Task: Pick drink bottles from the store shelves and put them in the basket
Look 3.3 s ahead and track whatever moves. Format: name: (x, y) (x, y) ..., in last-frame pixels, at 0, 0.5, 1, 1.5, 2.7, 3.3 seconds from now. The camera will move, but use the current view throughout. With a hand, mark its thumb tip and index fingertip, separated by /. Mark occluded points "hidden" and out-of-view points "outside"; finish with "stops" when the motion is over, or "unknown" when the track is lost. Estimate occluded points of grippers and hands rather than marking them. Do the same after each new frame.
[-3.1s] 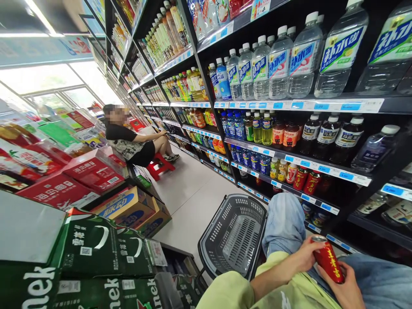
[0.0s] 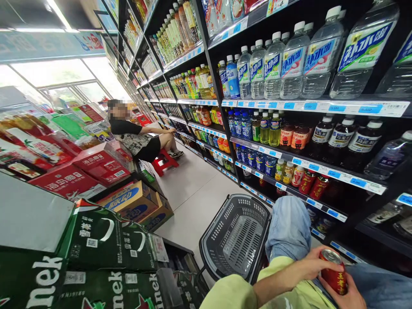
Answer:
red herbal tea can: (333, 271) (332, 272) (329, 273) (330, 266) (331, 274) (299, 263)
left hand: (347, 276)/(337, 259) (337, 263)/(335, 256) (334, 258)/(330, 252) (342, 265)/(328, 255) (340, 269)/(351, 271) (316, 253)/(313, 241)
right hand: (324, 273)/(335, 272) (319, 272)/(331, 270) (328, 272)/(326, 262) (319, 270)/(335, 263) (312, 273)/(321, 257) (283, 280)/(291, 266)

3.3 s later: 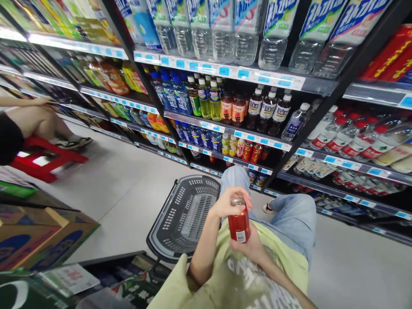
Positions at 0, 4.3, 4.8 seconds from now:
red herbal tea can: (239, 222) (253, 219) (252, 219)
left hand: (249, 211)/(248, 202) (269, 233)/(265, 219) (268, 228)/(259, 218)

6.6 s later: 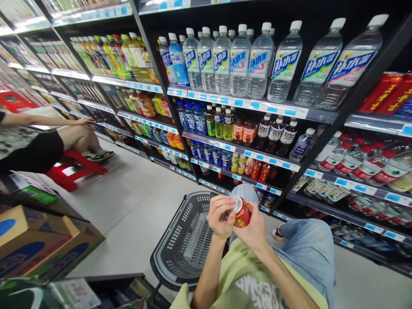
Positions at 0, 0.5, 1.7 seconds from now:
red herbal tea can: (240, 213) (242, 220) (260, 205)
left hand: (233, 212)/(234, 207) (229, 206)/(234, 199) (253, 211)/(250, 199)
right hand: (229, 220)/(242, 204) (251, 212)/(230, 229) (255, 205)/(260, 194)

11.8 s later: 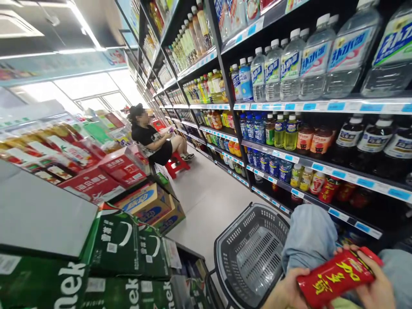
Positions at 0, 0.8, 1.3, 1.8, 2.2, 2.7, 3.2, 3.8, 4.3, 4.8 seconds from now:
red tea bottle with yellow lettering and red cap: (336, 276) (341, 280) (341, 283) (333, 285) (334, 281) (330, 276) (335, 285) (326, 273) (285, 255) (274, 241)
right hand: (354, 251)/(353, 248) (362, 246)/(363, 244) (364, 250)/(367, 263) (349, 246)/(352, 257) (345, 237)/(349, 237) (347, 238)/(341, 229) (342, 263)/(342, 258) (318, 253)/(319, 241) (293, 273)/(291, 259) (291, 264)/(287, 242)

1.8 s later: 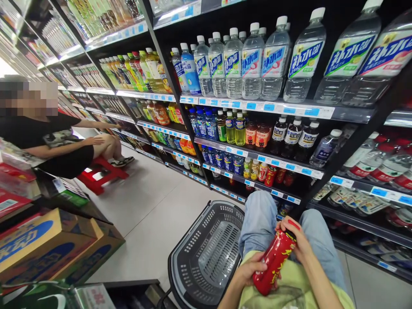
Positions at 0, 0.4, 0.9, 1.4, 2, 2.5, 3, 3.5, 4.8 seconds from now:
red tea bottle with yellow lettering and red cap: (276, 258) (276, 255) (273, 252) (276, 258) (269, 253) (238, 250) (229, 240) (228, 234) (240, 231)
left hand: (264, 272)/(277, 259) (271, 273)/(277, 258) (277, 273)/(271, 246) (279, 285)/(276, 262) (276, 260)/(273, 235) (241, 251)/(237, 237) (227, 236)/(221, 235) (231, 235)/(229, 232) unknown
right hand: (283, 222)/(285, 231) (281, 216)/(283, 214) (281, 217)/(278, 210) (279, 239)/(279, 234) (262, 238)/(263, 226) (247, 263)/(244, 251) (246, 254)/(242, 235) (252, 245)/(246, 243) (252, 230)/(248, 235)

